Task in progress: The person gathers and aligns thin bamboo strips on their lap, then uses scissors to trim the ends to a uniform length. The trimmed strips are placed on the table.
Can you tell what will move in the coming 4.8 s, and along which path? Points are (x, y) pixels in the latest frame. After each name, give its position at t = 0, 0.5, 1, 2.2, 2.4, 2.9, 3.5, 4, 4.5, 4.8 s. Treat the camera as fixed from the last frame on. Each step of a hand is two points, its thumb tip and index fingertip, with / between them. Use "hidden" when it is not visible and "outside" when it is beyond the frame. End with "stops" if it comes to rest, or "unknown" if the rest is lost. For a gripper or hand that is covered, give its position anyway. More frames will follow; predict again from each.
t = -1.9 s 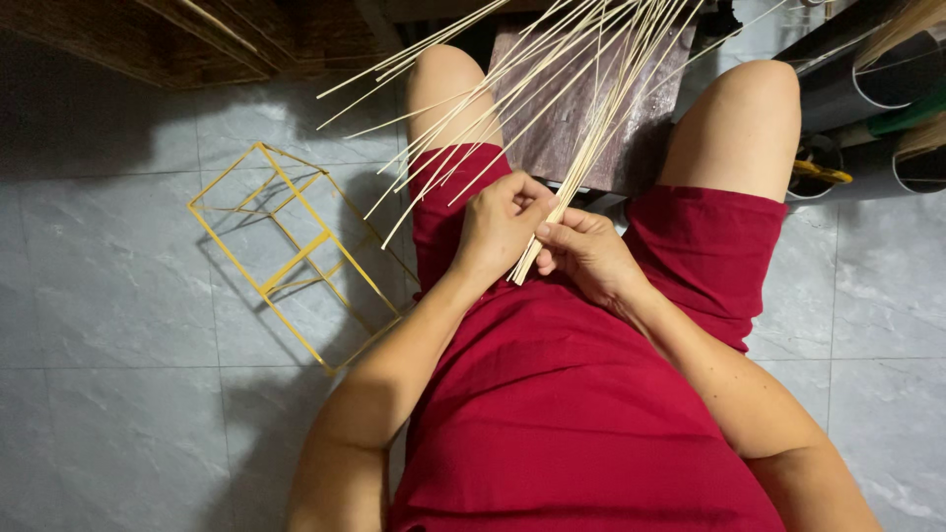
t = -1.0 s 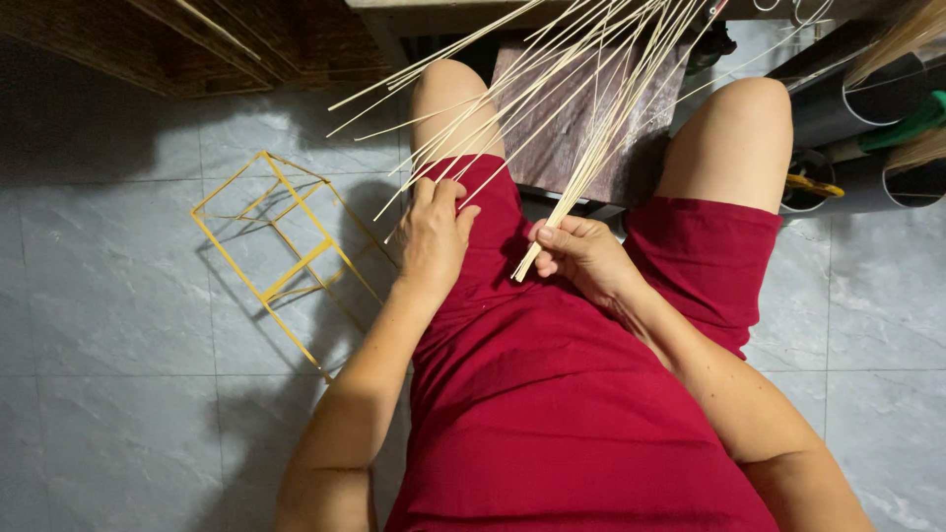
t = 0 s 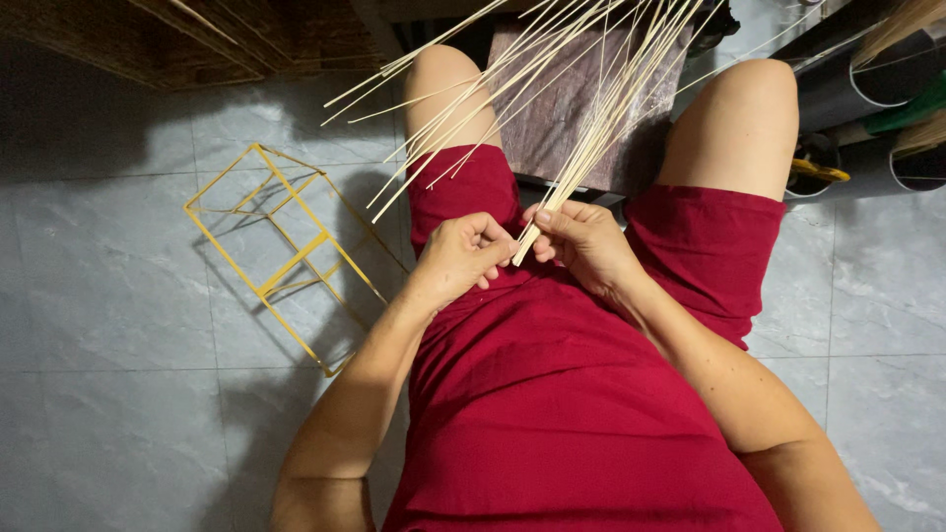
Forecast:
thin bamboo strip: hidden hidden hidden (541, 73) (543, 83) (580, 129) hidden hidden hidden hidden
left hand: (513, 244)/(508, 248) (456, 184)/(443, 181) (468, 201)/(465, 198) (477, 167)/(463, 158) (475, 169)/(465, 170) (514, 232)/(508, 236) (519, 234)/(514, 237) (513, 235)/(507, 238) (512, 247)/(507, 248) (510, 245)/(505, 245)

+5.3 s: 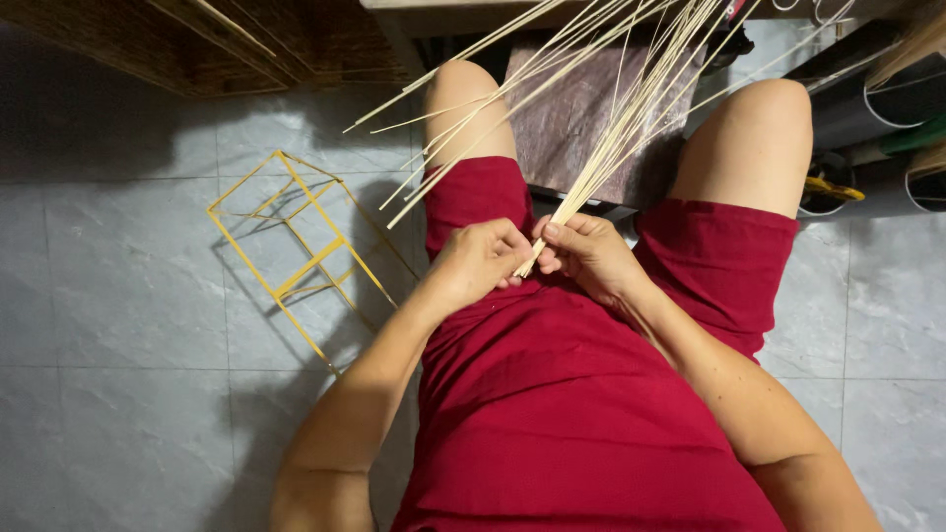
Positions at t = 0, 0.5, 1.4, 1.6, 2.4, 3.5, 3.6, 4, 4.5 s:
bundle of thin bamboo strips: (615, 139) (616, 135) (608, 145) (610, 146) (628, 123) (609, 142) (608, 141) (610, 142) (619, 140)
thin bamboo strip: (514, 112) (536, 104) (572, 126) (571, 125) hidden hidden hidden hidden hidden
thin bamboo strip: hidden hidden hidden hidden (563, 54) (591, 132) (594, 132) hidden hidden
left hand: (526, 244)/(522, 244) (441, 202)/(437, 198) (538, 235)/(534, 224) (543, 238)/(536, 226) (480, 116)/(471, 111) (565, 181)/(570, 168) (569, 179)/(574, 167) (568, 183)/(573, 171) (541, 242)/(547, 260)

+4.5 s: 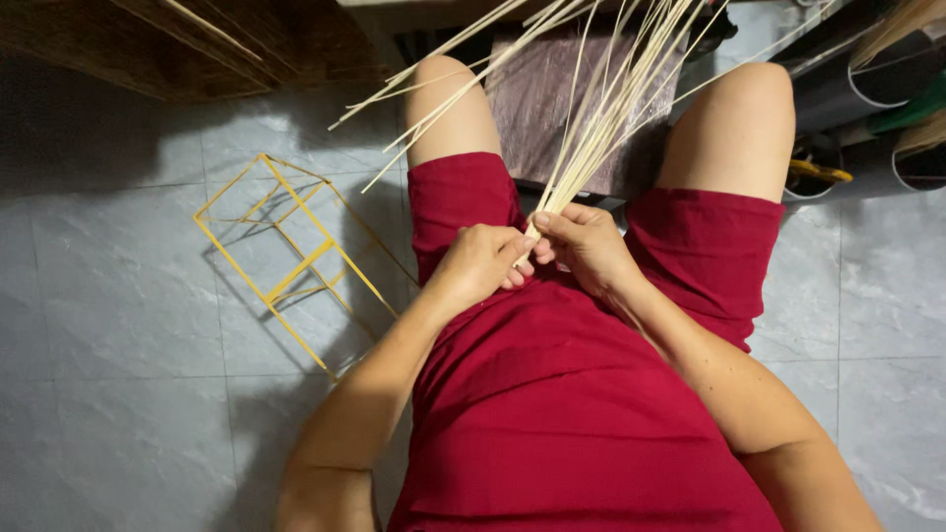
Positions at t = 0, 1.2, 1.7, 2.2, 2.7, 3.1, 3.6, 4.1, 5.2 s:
bundle of thin bamboo strips: (602, 133) (609, 118) (602, 133) (602, 128) (603, 123) (602, 126) (607, 105) (633, 63) (603, 115)
thin bamboo strip: (470, 87) (516, 88) (552, 118) hidden hidden hidden hidden hidden hidden
thin bamboo strip: hidden hidden (495, 78) (495, 78) (510, 68) (589, 112) hidden hidden hidden
thin bamboo strip: hidden hidden (517, 75) (517, 75) (517, 75) (517, 75) (517, 75) (517, 75) (584, 102)
left hand: (529, 239)/(536, 256) (461, 214)/(465, 212) (519, 245)/(515, 242) (501, 223)/(494, 218) (447, 148)/(440, 148) (515, 225)/(515, 229) (523, 229)/(519, 233) (457, 176)/(450, 165) (516, 225)/(519, 221)

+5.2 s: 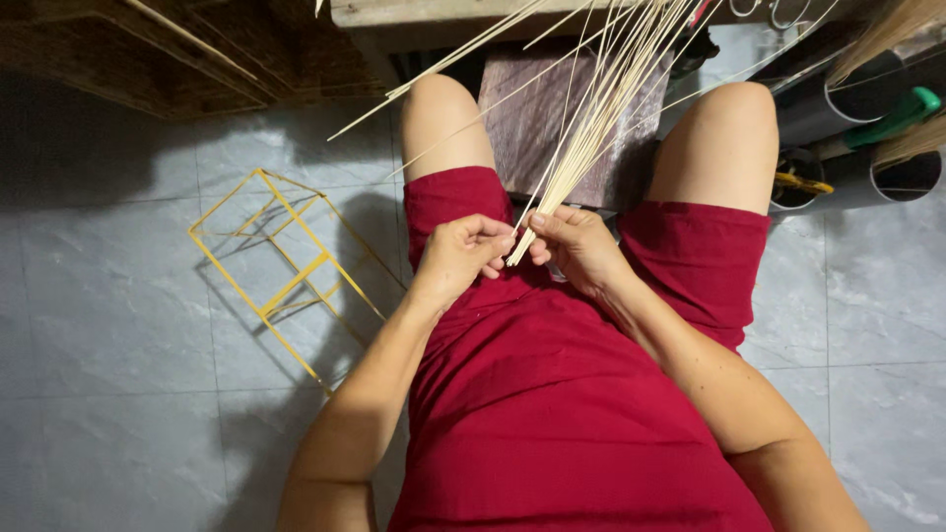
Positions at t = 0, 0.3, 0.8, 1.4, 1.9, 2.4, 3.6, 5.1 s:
thin bamboo strip: (500, 100) (500, 100) (500, 100) (534, 116) (556, 120) hidden hidden hidden
thin bamboo strip: (559, 24) (559, 24) (559, 24) (559, 24) (559, 24) (559, 24) (575, 131) hidden
thin bamboo strip: (432, 69) (432, 69) (432, 69) (432, 69) (432, 69) (432, 69) (432, 69) (492, 52)
left hand: (508, 238)/(511, 234) (513, 243)/(514, 243) (426, 175)/(419, 161) (500, 232)/(503, 232) (521, 244)/(512, 246) (503, 148)/(506, 151) (503, 248)/(503, 250) (399, 151)/(415, 151)

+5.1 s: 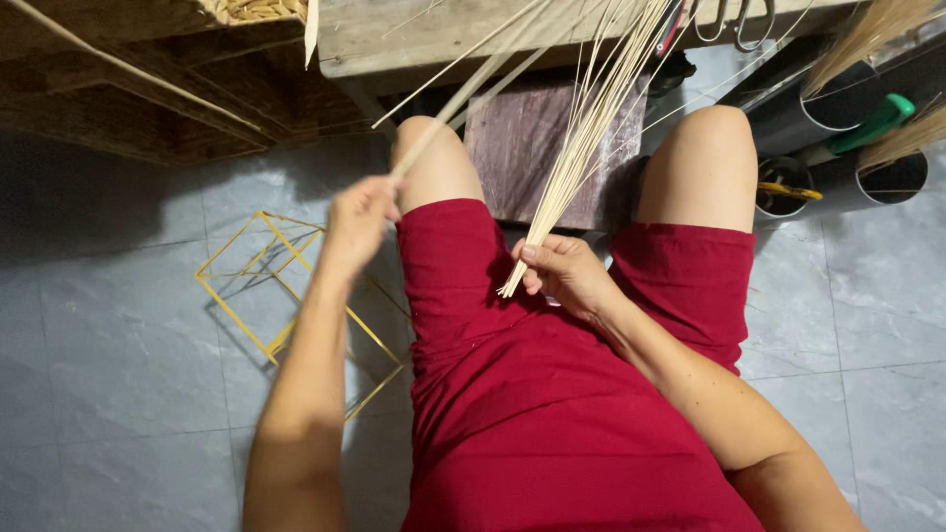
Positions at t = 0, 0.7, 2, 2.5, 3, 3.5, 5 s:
bundle of thin bamboo strips: (582, 146) (569, 171) (567, 178) (565, 171) (572, 160) (566, 172) (593, 132)
thin bamboo strip: (470, 89) (525, 167) (537, 182) hidden hidden hidden hidden
thin bamboo strip: hidden (488, 120) (488, 120) (488, 120) (518, 102) (528, 125) hidden
thin bamboo strip: (458, 61) (458, 61) (458, 61) (458, 61) (458, 61) (458, 61) (506, 31)
left hand: (389, 186)/(404, 185) (500, 256)/(506, 246) (509, 270)/(505, 254) (519, 261)/(507, 252) (447, 167)/(442, 164) (476, 190)/(473, 190) (418, 101)/(415, 92)

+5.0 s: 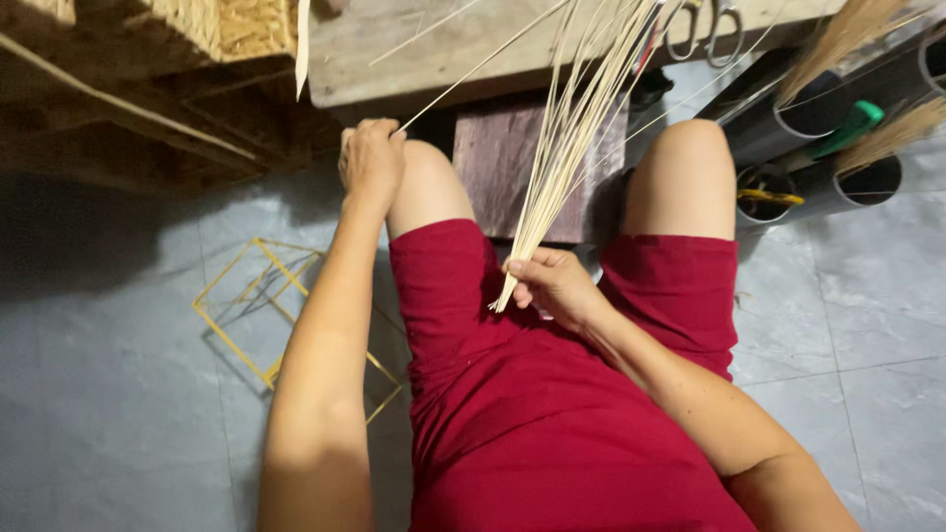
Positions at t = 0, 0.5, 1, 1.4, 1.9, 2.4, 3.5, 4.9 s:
bundle of thin bamboo strips: (573, 151) (575, 140) (556, 184) (550, 190) (575, 165) (626, 140) (610, 110) (593, 99)
thin bamboo strip: (482, 64) (518, 55) (528, 189) hidden hidden hidden hidden hidden
left hand: (405, 128)/(401, 120) (431, 144)/(428, 140) (500, 263)/(507, 252) (514, 267)/(515, 234) (519, 271)/(525, 233) (404, 58)/(387, 31) (538, 199)/(556, 215) (417, 305)/(420, 321)
right hand: (516, 263)/(509, 268) (512, 262)/(507, 267) (519, 261)/(508, 264) (518, 262)/(506, 267) (524, 262)/(513, 266) (529, 271)/(520, 275) (513, 263)/(504, 274) outside

